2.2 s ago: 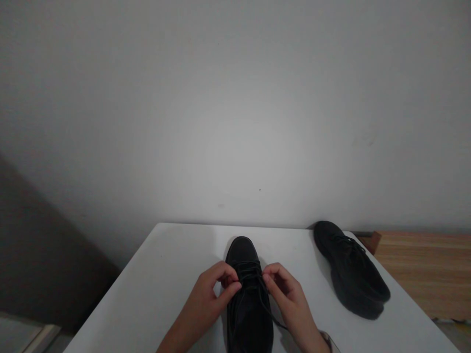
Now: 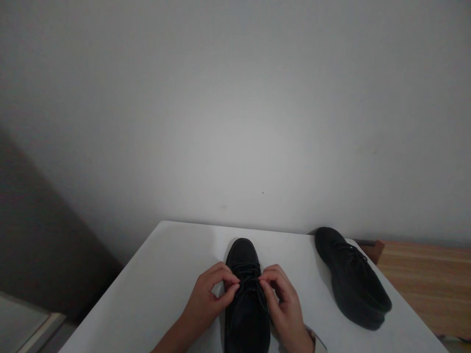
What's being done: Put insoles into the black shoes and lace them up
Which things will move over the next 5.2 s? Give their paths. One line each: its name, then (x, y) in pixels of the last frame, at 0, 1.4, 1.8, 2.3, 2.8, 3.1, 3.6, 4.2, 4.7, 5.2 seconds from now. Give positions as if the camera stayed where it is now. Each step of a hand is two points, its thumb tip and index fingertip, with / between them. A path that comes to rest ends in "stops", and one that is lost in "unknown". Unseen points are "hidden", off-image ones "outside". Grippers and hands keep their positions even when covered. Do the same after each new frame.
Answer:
left hand: (237, 283)/(240, 288) (236, 283)/(241, 287) (238, 286)/(243, 284) (237, 284)/(240, 287) (238, 285)/(240, 288) (237, 285)/(240, 288) (233, 284)/(233, 289) (230, 280)/(229, 286) stops
right hand: (263, 279)/(259, 288) (266, 286)/(262, 291) (265, 287)/(259, 288) (269, 284)/(263, 289) (268, 285)/(263, 290) (268, 285)/(262, 280) (271, 286)/(266, 288) (273, 283)/(267, 286) (269, 283)/(266, 288) (269, 283)/(264, 285)

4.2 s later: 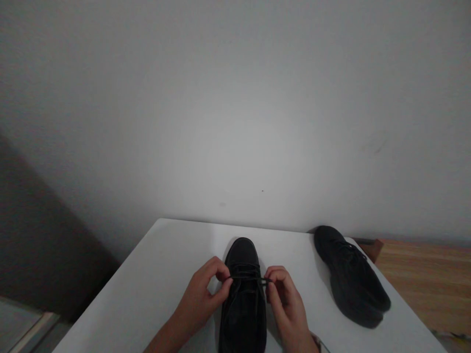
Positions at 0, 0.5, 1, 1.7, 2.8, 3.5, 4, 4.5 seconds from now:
left hand: (229, 279)/(227, 285) (230, 279)/(227, 288) (231, 279)/(227, 287) (230, 275)/(226, 284) (223, 267)/(222, 273) (223, 264)/(223, 271) (224, 270)/(223, 289) (227, 268)/(227, 277)
right hand: (272, 282)/(266, 285) (268, 283)/(265, 288) (268, 282)/(263, 285) (273, 278)/(269, 280) (290, 274)/(285, 277) (286, 275)/(281, 277) (288, 288)/(273, 304) (290, 272)/(281, 295)

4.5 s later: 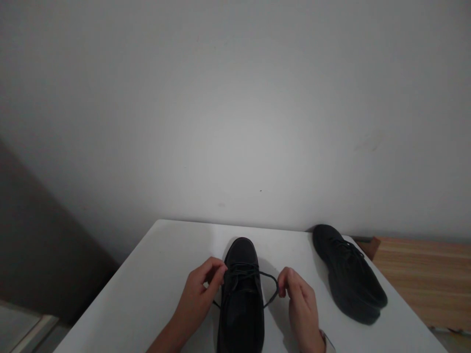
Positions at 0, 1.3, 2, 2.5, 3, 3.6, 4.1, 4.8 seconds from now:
left hand: (226, 267)/(226, 277) (230, 276)/(233, 281) stops
right hand: (288, 270)/(280, 294) (262, 280)/(260, 289) (260, 278)/(257, 281) (259, 276)/(259, 286) (260, 276)/(255, 282) (260, 276)/(257, 279) stops

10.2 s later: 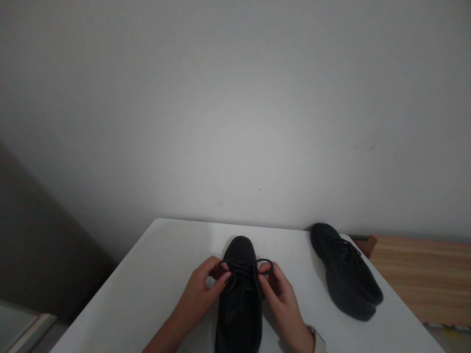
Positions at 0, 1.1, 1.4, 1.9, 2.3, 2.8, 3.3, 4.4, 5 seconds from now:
left hand: (229, 271)/(229, 274) (214, 260)/(212, 260) (215, 257)/(213, 258) (212, 258)/(209, 260) (221, 285)/(223, 287) (222, 262)/(224, 267) (228, 271)/(236, 267) (229, 269)/(230, 274) (229, 268)/(230, 273)
right hand: (260, 274)/(260, 275) (280, 265)/(278, 268) (281, 265)/(279, 269) (287, 265)/(281, 262) (284, 278)/(274, 304) (268, 272)/(260, 272) (262, 275)/(254, 262) (260, 272)/(255, 271) (258, 269)/(255, 273)

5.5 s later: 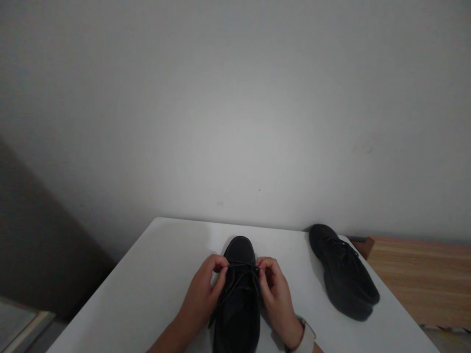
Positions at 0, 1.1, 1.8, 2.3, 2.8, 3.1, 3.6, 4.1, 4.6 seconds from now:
right hand: (260, 266)/(256, 269) (257, 267)/(255, 269) (259, 267)/(257, 269) (258, 268)/(256, 269) (262, 266)/(260, 269) (261, 266)/(260, 269) (262, 267)/(261, 273) (262, 266)/(262, 272) (263, 267)/(267, 271)

